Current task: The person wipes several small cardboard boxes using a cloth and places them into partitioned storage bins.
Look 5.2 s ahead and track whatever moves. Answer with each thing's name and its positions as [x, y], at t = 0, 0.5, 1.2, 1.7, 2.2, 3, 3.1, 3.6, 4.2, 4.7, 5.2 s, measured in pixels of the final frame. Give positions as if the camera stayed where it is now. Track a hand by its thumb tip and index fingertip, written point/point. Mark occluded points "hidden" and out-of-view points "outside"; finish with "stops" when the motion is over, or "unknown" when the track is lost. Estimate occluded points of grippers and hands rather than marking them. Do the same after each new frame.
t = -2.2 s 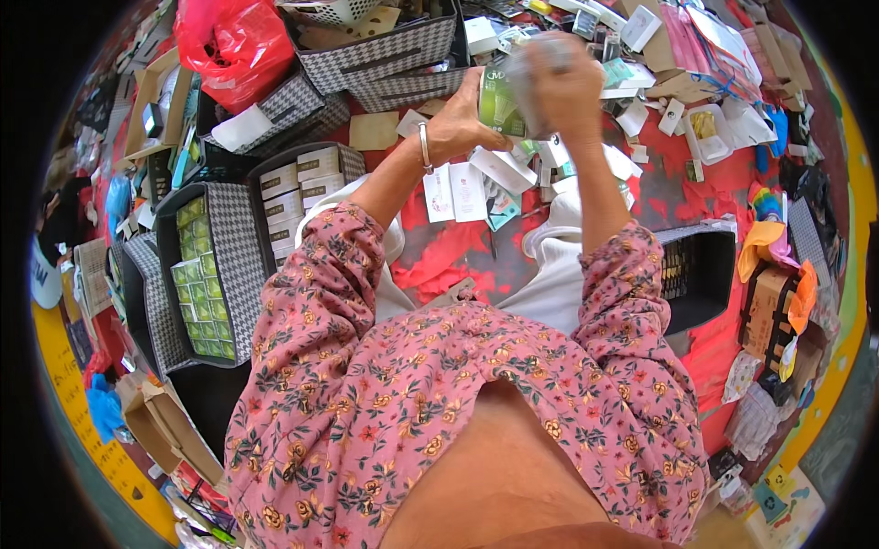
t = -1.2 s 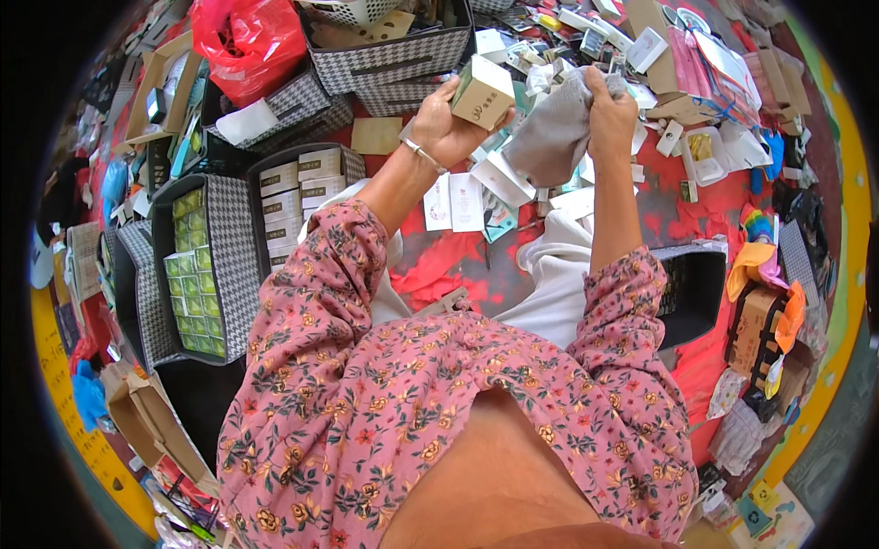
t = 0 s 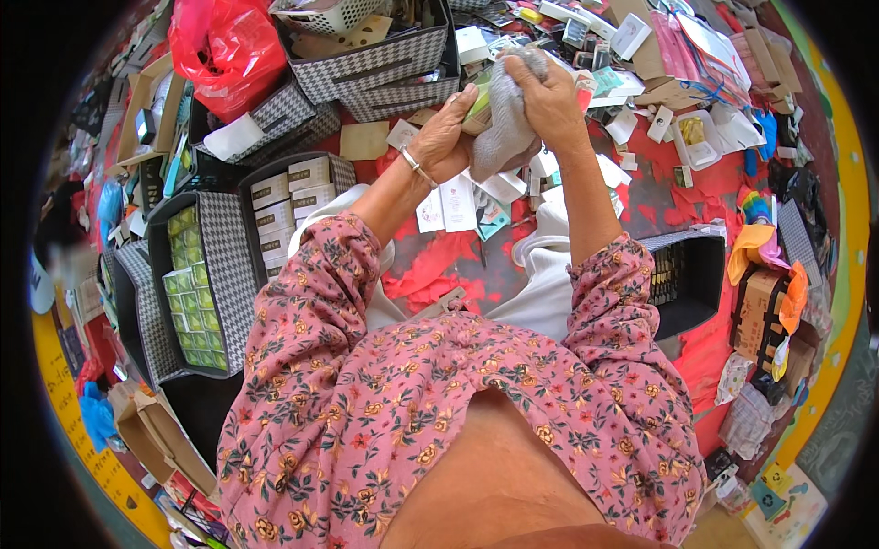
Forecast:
green and white small carton: [479, 104] [474, 84] [470, 87] [474, 77] [458, 70] [465, 84] [467, 87] [471, 89] [449, 86] [454, 78] [477, 89]
grey wiping cloth: [505, 121] [572, 98] [528, 107] [556, 61] [525, 85] [559, 78] [550, 65] [528, 65] [492, 100] [512, 123] [515, 139]
left hand: [472, 86]/[496, 93] [440, 72]/[481, 80] [426, 69]/[480, 73] [436, 66]/[482, 70] [434, 69]/[478, 67] [427, 62]/[488, 74] [428, 68]/[481, 81] [433, 71]/[476, 74] [425, 74]/[465, 69] [422, 69]/[462, 63] [446, 72]/[486, 75]
right hand: [508, 62]/[505, 60] [644, 70]/[631, 62] [542, 65]/[532, 67] [575, 50]/[563, 23] [537, 58]/[532, 52] [567, 47]/[584, 49] [548, 45]/[570, 41] [524, 53]/[540, 40] [481, 97]/[497, 67] [489, 107]/[503, 98] [476, 131]/[495, 60]

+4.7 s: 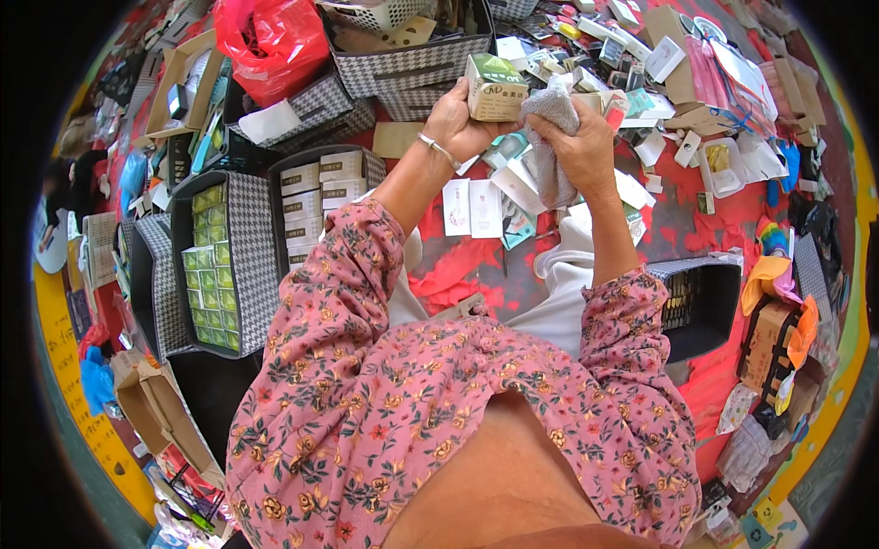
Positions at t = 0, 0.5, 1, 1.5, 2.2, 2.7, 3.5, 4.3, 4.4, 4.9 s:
green and white small carton: [496, 88] [519, 101] [525, 96] [525, 94] [534, 120] [520, 103] [532, 98] [500, 93] [512, 105] [474, 94]
grey wiping cloth: [551, 137] [552, 153] [559, 151] [560, 149] [591, 135] [588, 138] [595, 154] [588, 136] [570, 158] [539, 166]
left hand: [465, 76]/[504, 74] [490, 81]/[527, 88] [526, 111]/[518, 81] [524, 107]/[513, 84] [507, 90]/[548, 107] [500, 85]/[535, 86] [494, 76]/[552, 89] [468, 75]/[521, 89] [479, 79]/[534, 97] [503, 122]/[473, 78]
right hand: [530, 120]/[543, 112] [516, 142]/[539, 74] [531, 128]/[543, 81] [533, 127]/[540, 86] [602, 85]/[609, 90] [584, 98]/[593, 99] [603, 94]/[582, 94] [574, 108]/[590, 94] [554, 119]/[568, 94] [518, 111]/[516, 110]

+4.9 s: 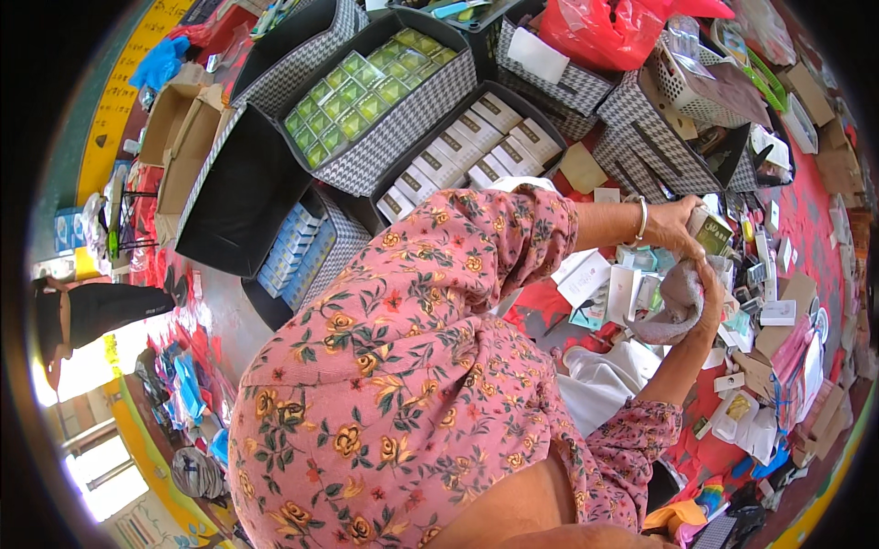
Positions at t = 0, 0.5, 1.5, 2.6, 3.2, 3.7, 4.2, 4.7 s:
green and white small carton: [709, 229] [414, 48] [380, 50] [400, 56] stops
green and white small carton: [647, 292] [647, 292] [647, 292] [647, 292] [648, 292] [697, 244] [697, 244] [659, 279]
grey wiping cloth: [674, 302] [668, 296] [654, 299] [693, 353] [678, 335] [659, 314] [657, 321] [717, 283]
left hand: [699, 260]/[702, 211] [414, 42]/[410, 40] [401, 62]/[402, 58] [697, 223]/[729, 206] [676, 265]/[684, 250] [710, 229]/[703, 246] [707, 212]/[710, 247] [700, 266]/[699, 281]
right hand: [704, 261]/[696, 255] [698, 251]/[684, 251] [682, 262]/[676, 268] [718, 329]/[720, 334] [643, 295]/[651, 306] [700, 266]/[684, 276] [700, 268]/[677, 282] [716, 270]/[727, 277]

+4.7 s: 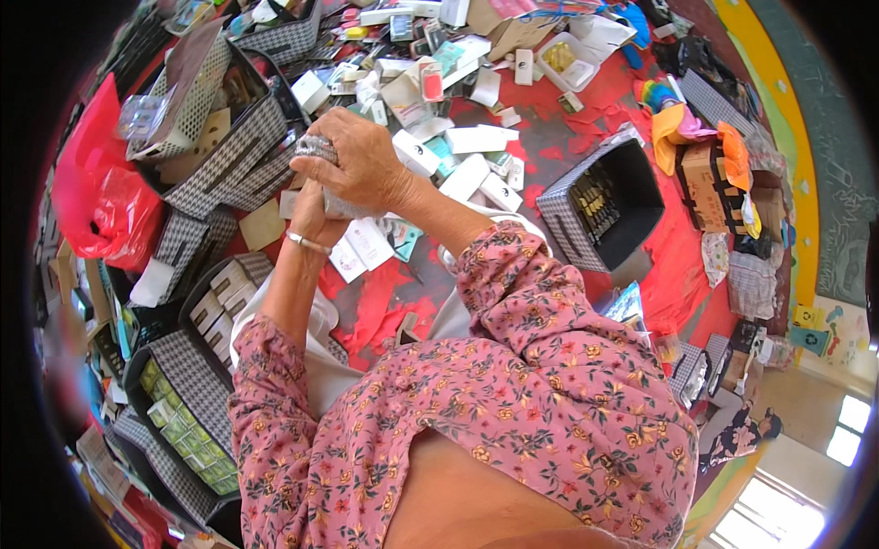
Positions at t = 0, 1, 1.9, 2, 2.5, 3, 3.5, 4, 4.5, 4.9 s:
green and white small carton: [338, 203] [280, 200] [317, 197] [326, 215] [286, 187] [264, 162] [299, 176] [326, 183] [303, 176] [323, 179]
grey wiping cloth: [320, 155] [394, 135] [359, 135] [332, 165] [407, 183] [370, 169] [372, 147] [419, 122] [357, 147] [405, 119]
left hand: [322, 153]/[348, 146] [311, 144]/[335, 140] [372, 213]/[353, 145] [371, 215]/[357, 147] [353, 180]/[308, 116] [295, 147]/[314, 130] [315, 151]/[329, 138] [353, 169]/[342, 143] [368, 194]/[323, 132] [363, 211]/[341, 139]
right hand: [299, 164]/[319, 135] [392, 60]/[391, 81] [330, 117]/[355, 109] [315, 153]/[335, 132] [340, 150]/[347, 138] [330, 152]/[337, 104] [350, 113]/[350, 87] [408, 67]/[414, 60] [328, 122]/[344, 104] [386, 77]/[405, 72]

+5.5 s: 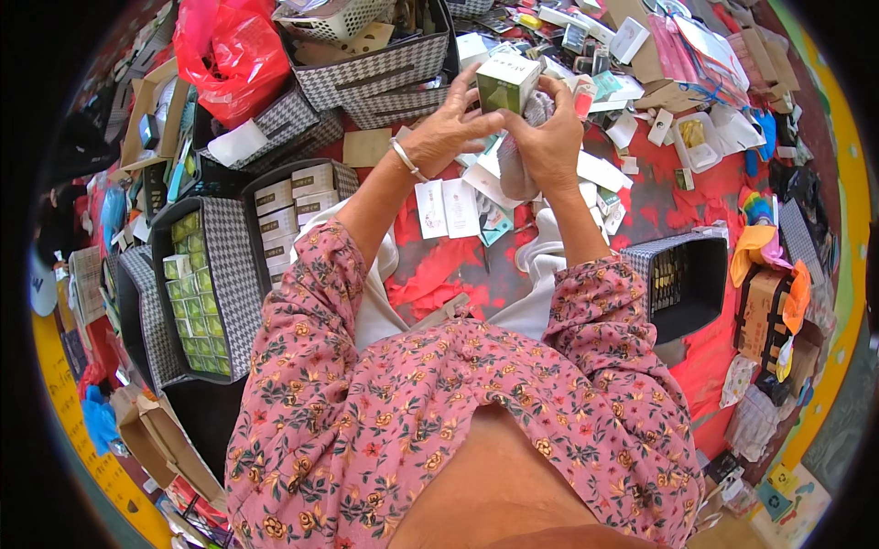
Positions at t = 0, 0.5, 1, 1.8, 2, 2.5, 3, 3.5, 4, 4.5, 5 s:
green and white small carton: [507, 84] [490, 107] [495, 120] [486, 127] [474, 106] [480, 100] [489, 121] [497, 141] [492, 92] [477, 147] [471, 118]
grey wiping cloth: [522, 151] [557, 139] [576, 127] [517, 104] [544, 137] [520, 169] [500, 161] [558, 141] [504, 169] [505, 153] [539, 152]
left hand: [502, 124]/[475, 75] [498, 133]/[482, 97] [494, 116]/[508, 105] [470, 99]/[503, 108] [460, 86]/[479, 84] [455, 78]/[473, 78] [481, 99]/[488, 108] [481, 104]/[496, 113] [449, 74]/[464, 74] [481, 98]/[515, 113] [442, 104]/[480, 103]
right hand: [505, 112]/[540, 81] [549, 87]/[564, 79] [598, 75]/[606, 76] [510, 88]/[523, 78] [545, 78]/[551, 88] [500, 108]/[502, 104] [493, 96]/[504, 95] [582, 73]/[584, 80] [489, 122]/[517, 90] [504, 86]/[516, 78] [557, 72]/[560, 82]

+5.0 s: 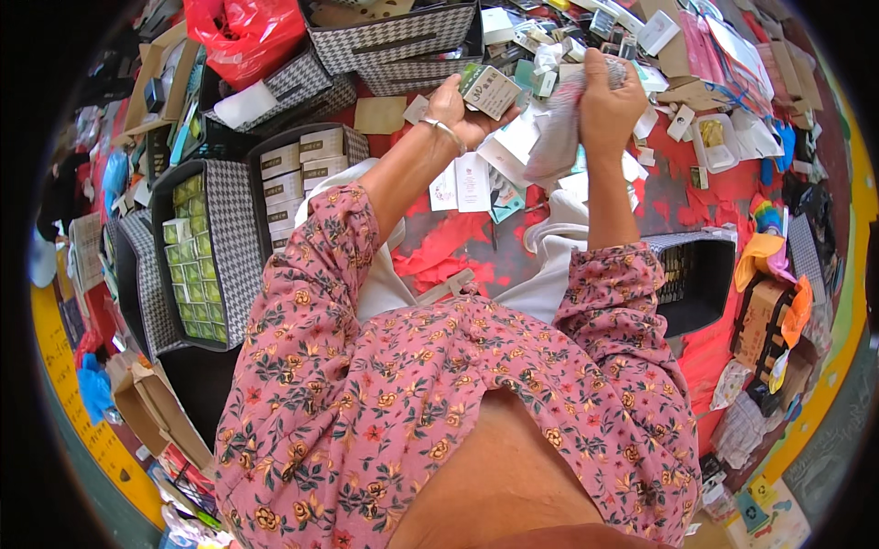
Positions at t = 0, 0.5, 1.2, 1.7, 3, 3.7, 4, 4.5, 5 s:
green and white small carton: [489, 91] [503, 91] [511, 87] [481, 59] [521, 110] [531, 123] [512, 88] [489, 79] [487, 81]
grey wiping cloth: [560, 130] [565, 100] [565, 151] [521, 154] [589, 97] [576, 121] [575, 96] [572, 123] [531, 120]
left hand: [459, 74]/[499, 77] [479, 62]/[497, 74] [467, 40]/[487, 60] [451, 34]/[490, 42] [504, 80]/[529, 86] [516, 111]/[536, 89] [477, 64]/[522, 70] [455, 48]/[503, 64] [466, 52]/[513, 64]
right hand: [586, 51]/[587, 62] [586, 45]/[594, 53] [532, 104]/[528, 71] [508, 94]/[526, 70] [596, 51]/[606, 56] [571, 60]/[586, 56] [597, 35]/[604, 43] [601, 51]/[597, 61] [547, 47]/[550, 54]

